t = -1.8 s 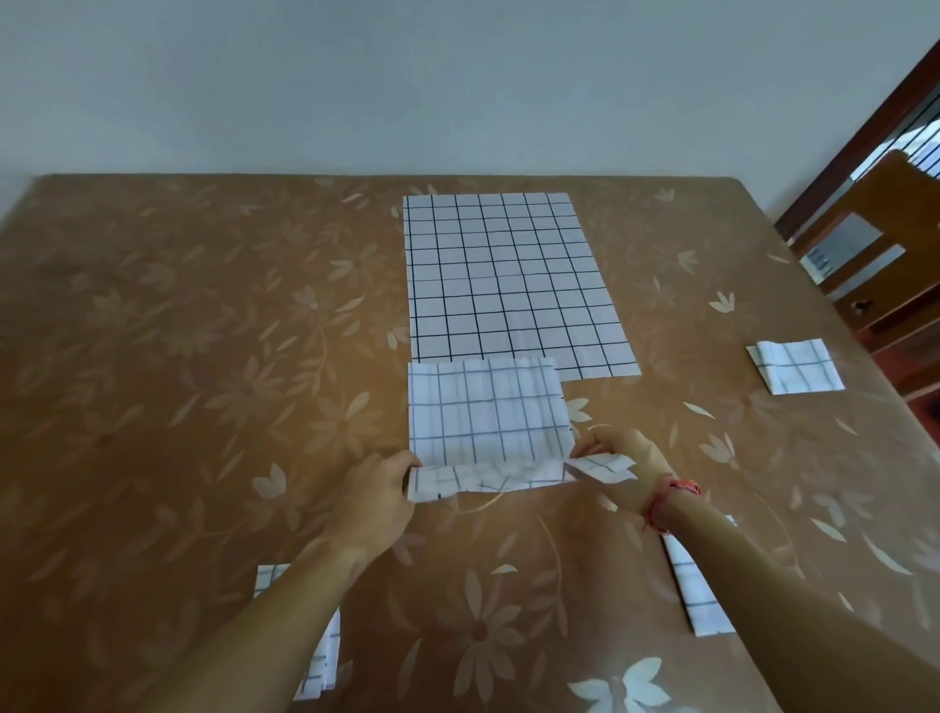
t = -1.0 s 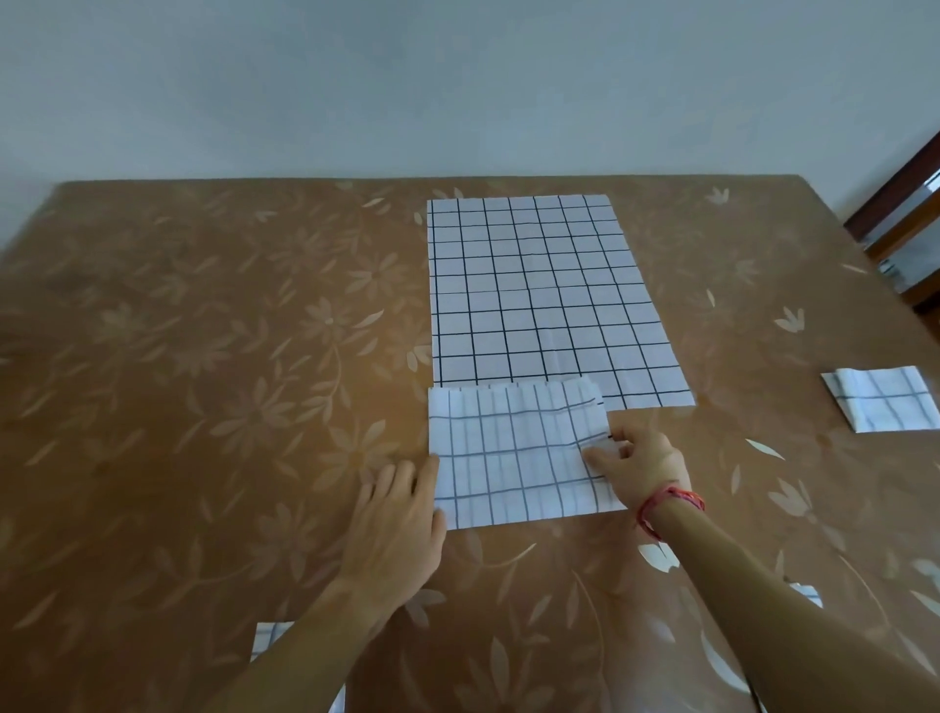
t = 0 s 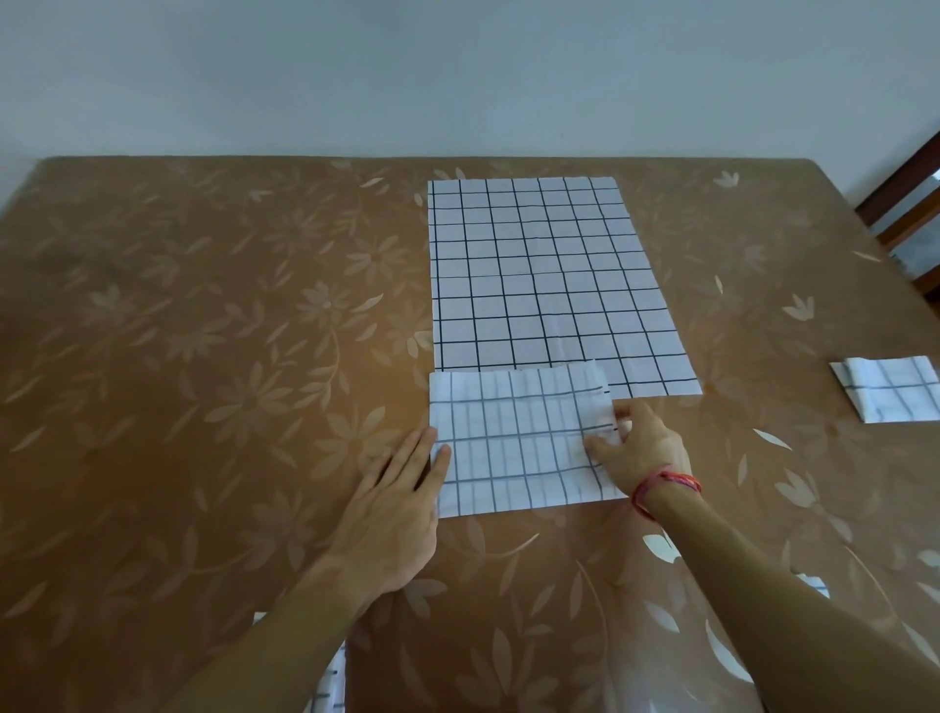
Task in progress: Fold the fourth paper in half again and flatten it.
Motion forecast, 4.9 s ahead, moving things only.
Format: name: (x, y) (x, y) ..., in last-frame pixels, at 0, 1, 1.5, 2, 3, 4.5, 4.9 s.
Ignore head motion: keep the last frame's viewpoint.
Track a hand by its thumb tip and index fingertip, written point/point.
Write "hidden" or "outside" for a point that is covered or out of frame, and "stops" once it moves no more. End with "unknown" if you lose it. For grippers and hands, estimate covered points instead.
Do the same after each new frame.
white checked paper: (523, 438) (528, 442) (525, 442) (524, 441) (565, 429) (507, 462) (506, 462)
left hand: (429, 497)/(439, 454) (433, 491)/(436, 433) (431, 492)/(436, 433) (426, 502)/(427, 457) (517, 524)/(514, 459) (436, 491)/(436, 474) (431, 482)/(435, 435)
right hand: (590, 434)/(609, 413) (497, 557)/(518, 480) (578, 533)/(606, 472) (606, 416)/(615, 430) (616, 459)/(619, 458) (567, 479)/(579, 489) (566, 473)/(574, 457)

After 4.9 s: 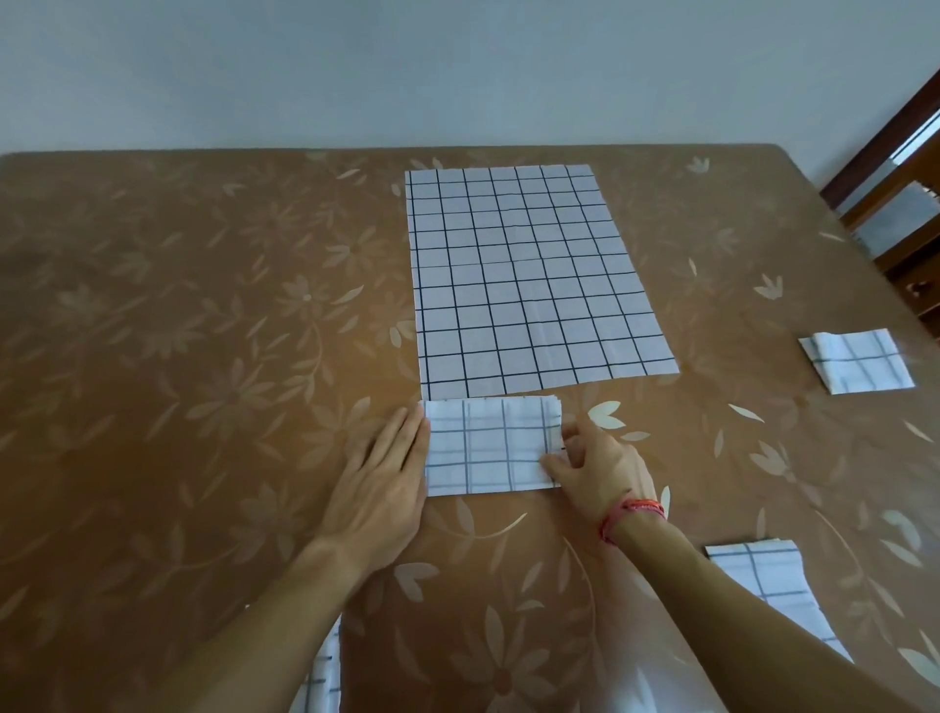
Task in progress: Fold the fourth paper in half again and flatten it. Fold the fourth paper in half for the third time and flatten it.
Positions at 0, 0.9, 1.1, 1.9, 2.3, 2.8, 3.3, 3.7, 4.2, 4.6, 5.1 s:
white checked paper: (492, 445) (496, 444) (486, 445) (488, 447) (493, 449) (505, 439) (519, 483) (513, 485) (507, 490) (504, 478) (509, 472)
white checked paper: (524, 271) (524, 271) (540, 273) stops
left hand: (418, 468)/(420, 422) (418, 469)/(418, 423) (420, 467)/(417, 420) (417, 473)/(418, 430) (414, 468)/(420, 420) (420, 460)/(425, 399) (466, 545)/(478, 499) (485, 526)/(479, 526) (466, 528)/(469, 521) (459, 498)/(452, 451) (464, 493)/(464, 457)
right hand: (551, 453)/(558, 438) (437, 463)/(447, 403) (508, 462)/(523, 394) (479, 443)/(451, 387) (462, 440)/(479, 403) (507, 402)/(500, 410) (548, 478)/(541, 469) (562, 539)/(541, 498) (551, 520)/(560, 533) (546, 475)/(551, 479) (538, 458)/(544, 442)

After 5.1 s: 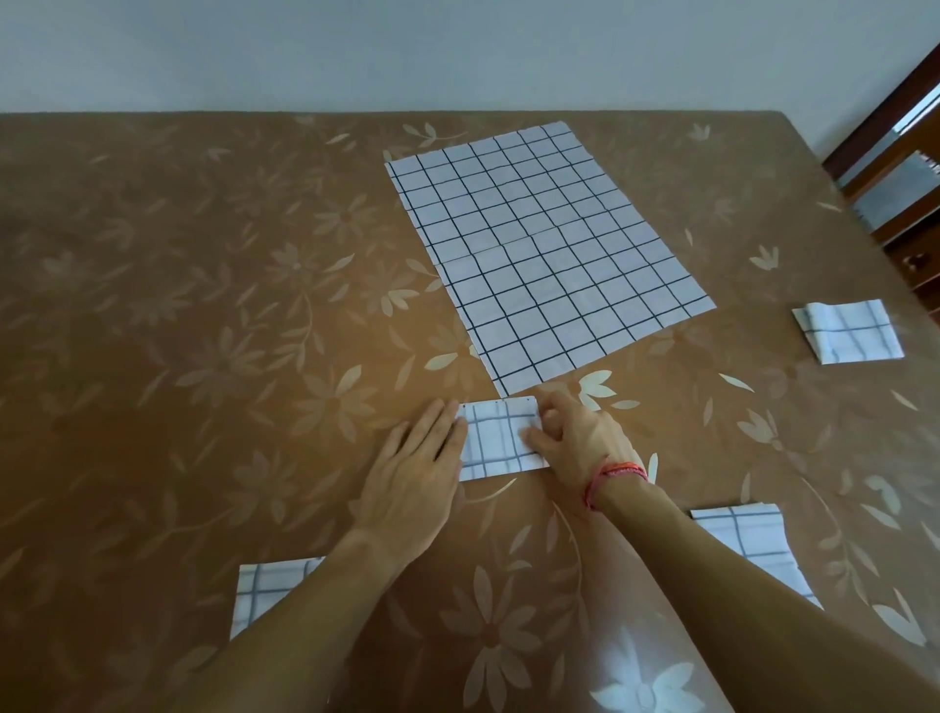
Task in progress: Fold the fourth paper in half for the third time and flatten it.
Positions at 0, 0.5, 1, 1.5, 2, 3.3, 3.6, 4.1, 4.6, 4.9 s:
white checked paper: (499, 438) (507, 428) (502, 429) (495, 438) (492, 446) outside outside outside outside outside
left hand: (454, 459)/(455, 424) (453, 457)/(449, 415) (453, 456)/(449, 409) (459, 457)/(455, 399) (456, 441)/(478, 382) outside outside outside outside outside
right hand: (528, 424)/(534, 409) (466, 444)/(463, 394) (464, 450)/(468, 401) (523, 451)/(526, 392) (524, 442)/(528, 378) outside outside outside outside outside

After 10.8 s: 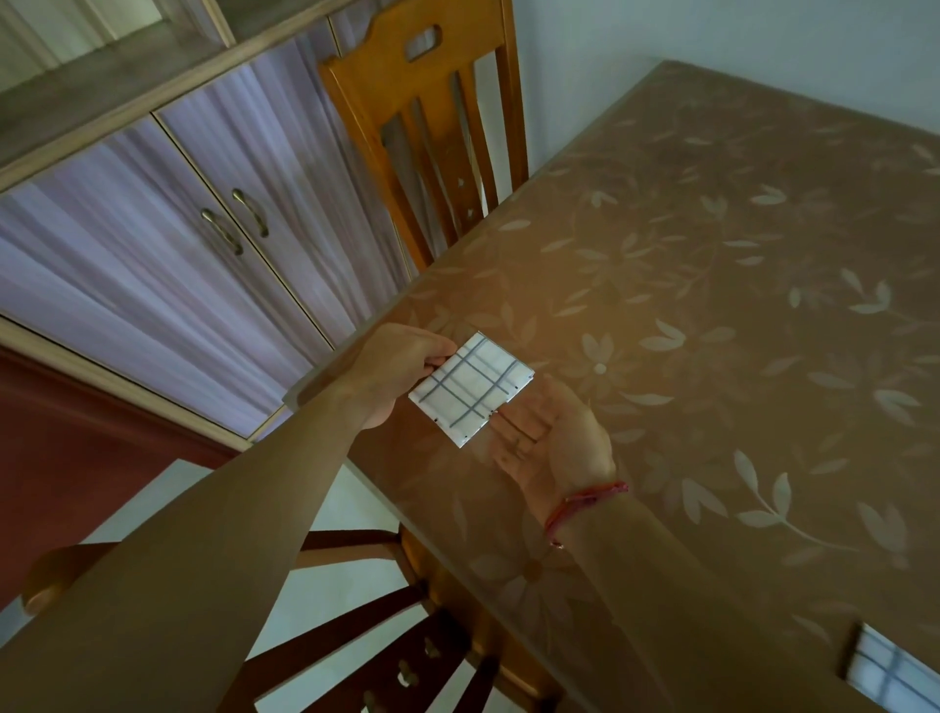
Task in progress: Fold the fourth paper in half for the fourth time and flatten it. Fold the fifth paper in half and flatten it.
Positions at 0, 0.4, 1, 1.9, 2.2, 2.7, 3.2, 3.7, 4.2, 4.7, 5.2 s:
white checked paper: (472, 388) (470, 389) (467, 383) (447, 358) stops
left hand: (450, 352)/(465, 356) (449, 351)/(465, 355) (511, 345)/(516, 358) unknown

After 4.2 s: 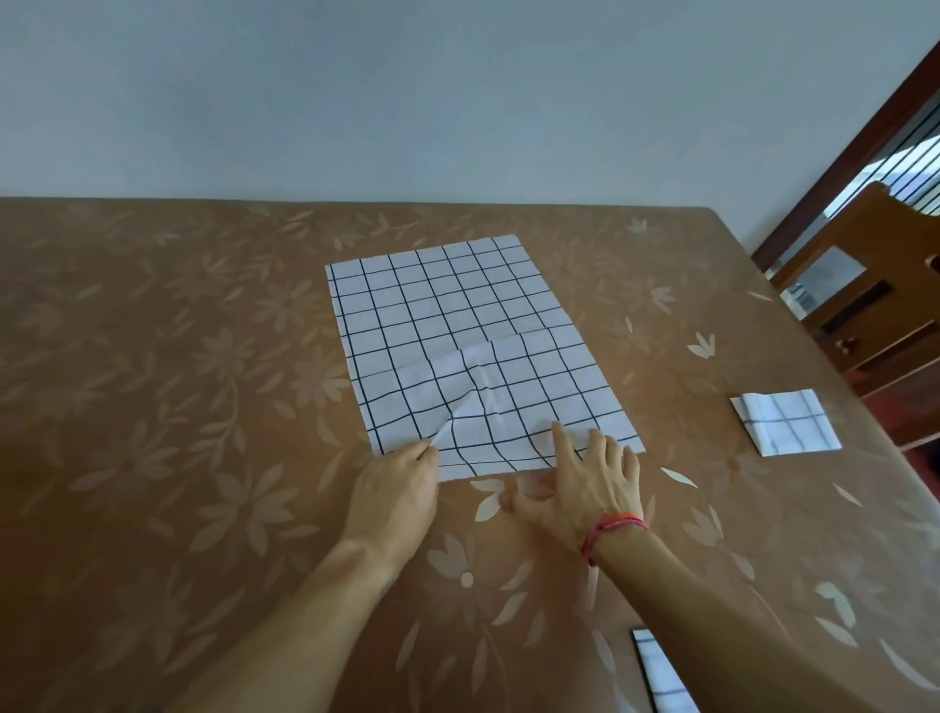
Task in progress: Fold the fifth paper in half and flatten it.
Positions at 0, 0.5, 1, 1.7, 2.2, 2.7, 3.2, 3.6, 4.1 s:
white checked paper: (467, 357) (410, 393) (364, 523) (400, 478) (389, 466) (383, 467) stops
left hand: (417, 478)/(429, 477) (280, 517)/(304, 503) (167, 637)/(183, 631) (258, 488)/(254, 440) (361, 620)/(367, 561) (365, 615)/(364, 563) (330, 616)/(326, 567) (234, 597)/(235, 540) (229, 602)/(239, 541)
right hand: (503, 491)/(558, 420) (564, 498)/(560, 493) (566, 630)/(595, 648) (513, 433)/(513, 435) (497, 412)/(521, 386) (388, 618)/(410, 566) (378, 615)/(401, 528) (376, 602)/(397, 524) (288, 631)/(329, 540)

